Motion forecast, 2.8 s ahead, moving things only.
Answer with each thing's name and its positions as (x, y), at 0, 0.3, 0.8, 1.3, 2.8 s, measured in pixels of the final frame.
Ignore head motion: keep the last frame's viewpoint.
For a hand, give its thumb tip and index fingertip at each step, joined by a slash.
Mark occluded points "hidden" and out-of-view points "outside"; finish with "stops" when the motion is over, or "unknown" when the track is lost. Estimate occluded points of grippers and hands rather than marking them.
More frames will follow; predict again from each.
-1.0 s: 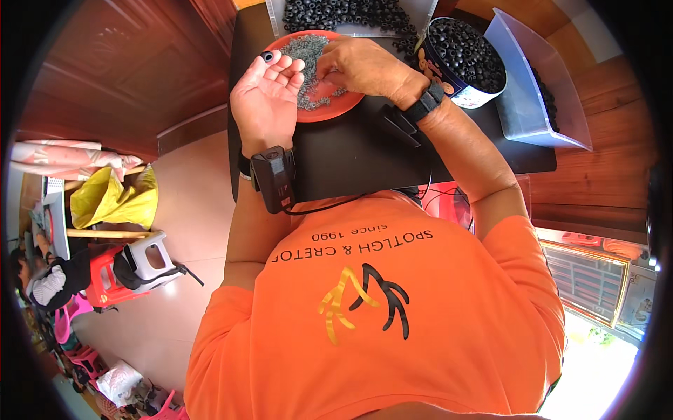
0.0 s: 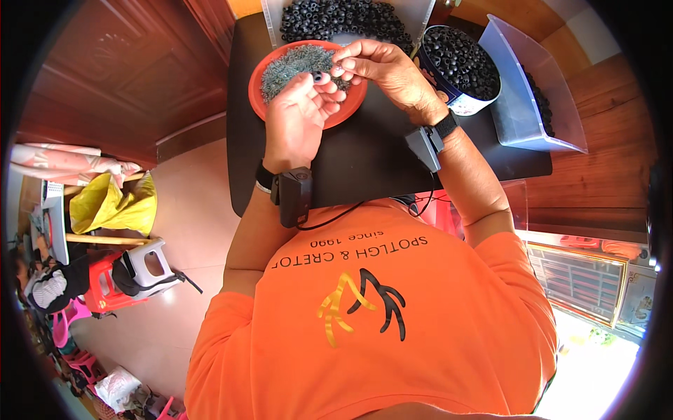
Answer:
small black plastic cap: (318, 77) (333, 80) (331, 80) (330, 81) (325, 78)
small metal spring: (333, 66) (332, 72) (334, 74) (344, 78) hidden
left hand: (301, 76)/(319, 79) (321, 79)/(333, 83) (317, 79)/(332, 81) (313, 78)/(326, 80) (310, 79)/(327, 83)
right hand: (345, 63)/(334, 62) (342, 70)/(330, 68) (345, 76)/(331, 71) (338, 89)/(328, 74) (362, 47)/(358, 49)

